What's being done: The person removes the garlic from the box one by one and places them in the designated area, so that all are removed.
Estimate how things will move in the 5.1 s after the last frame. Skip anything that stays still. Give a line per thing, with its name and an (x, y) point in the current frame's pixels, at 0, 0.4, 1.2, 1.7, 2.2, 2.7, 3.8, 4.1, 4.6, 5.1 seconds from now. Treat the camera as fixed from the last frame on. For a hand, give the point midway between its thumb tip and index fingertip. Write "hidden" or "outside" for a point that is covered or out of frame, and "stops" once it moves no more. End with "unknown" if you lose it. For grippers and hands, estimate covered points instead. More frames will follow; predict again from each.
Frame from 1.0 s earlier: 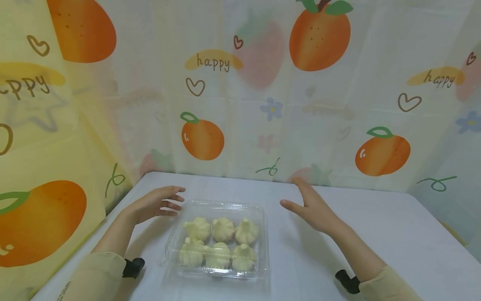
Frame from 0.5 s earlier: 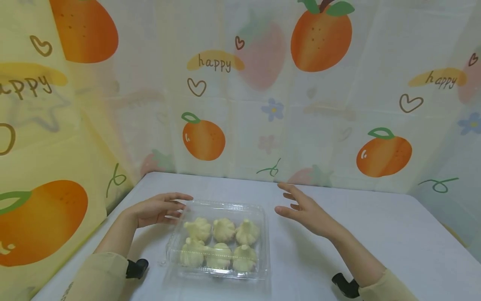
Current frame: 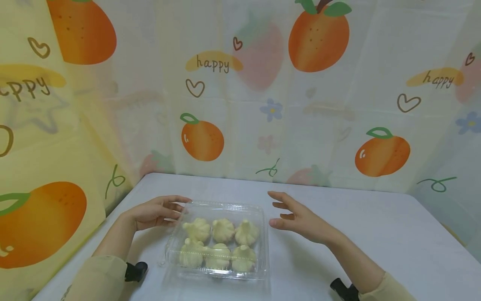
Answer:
right hand: (264, 206) (262, 217) (261, 240) (254, 247) (252, 247) (247, 246) (249, 246) (251, 246) stops

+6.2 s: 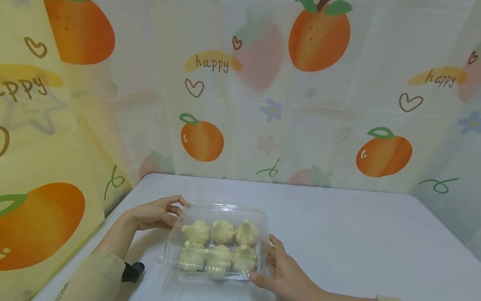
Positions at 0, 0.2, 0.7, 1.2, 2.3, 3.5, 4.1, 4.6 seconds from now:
right hand: (256, 248) (257, 248) (253, 253) (253, 254) (253, 255) (253, 258) stops

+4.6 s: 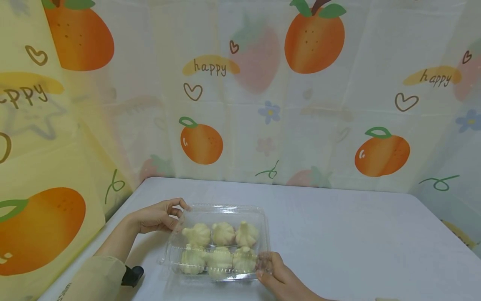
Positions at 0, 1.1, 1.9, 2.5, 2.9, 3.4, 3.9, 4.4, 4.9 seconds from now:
right hand: (253, 261) (253, 262) (254, 266) (254, 263) (255, 264) (255, 266) (255, 262) (261, 232) (254, 212)

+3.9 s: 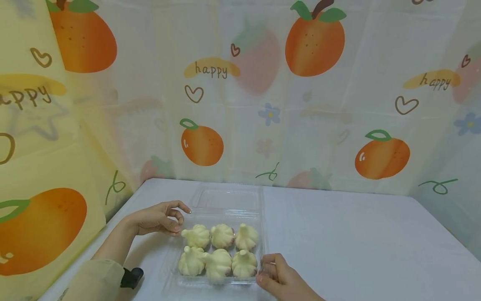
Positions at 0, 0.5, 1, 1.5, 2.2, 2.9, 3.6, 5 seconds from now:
right hand: (255, 264) (261, 234) (255, 213) (247, 208) (241, 222) (235, 220) (236, 251) (235, 257)

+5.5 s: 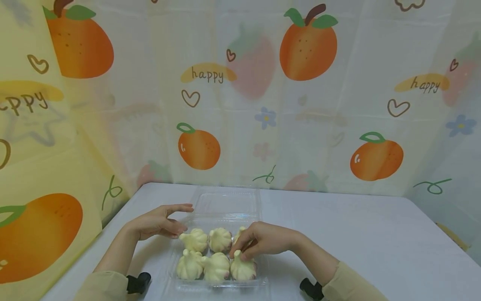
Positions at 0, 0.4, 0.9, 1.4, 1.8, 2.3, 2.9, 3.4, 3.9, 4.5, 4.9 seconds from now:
white garlic bulb: (243, 268) (244, 266) (243, 266) (244, 260) (249, 248) (258, 236) (268, 223) (277, 214) (291, 203) (304, 203) (306, 204)
right hand: (232, 259) (231, 256) (231, 255) (234, 247) (241, 236) (251, 223) (262, 213) (272, 203) (286, 193) (299, 192) (303, 194)

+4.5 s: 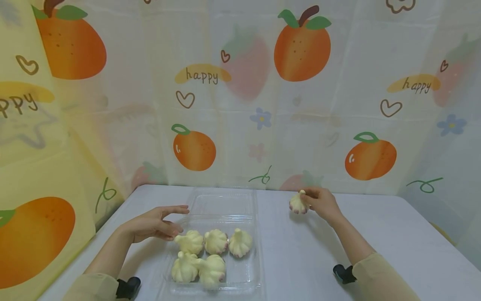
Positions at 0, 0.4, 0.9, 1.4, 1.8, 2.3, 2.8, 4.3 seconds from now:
white garlic bulb: (299, 203) (302, 205) (304, 208) (304, 210) stops
right hand: (295, 192) (298, 194) (300, 197) (300, 200) (300, 200) (300, 200) (299, 198) (237, 209)

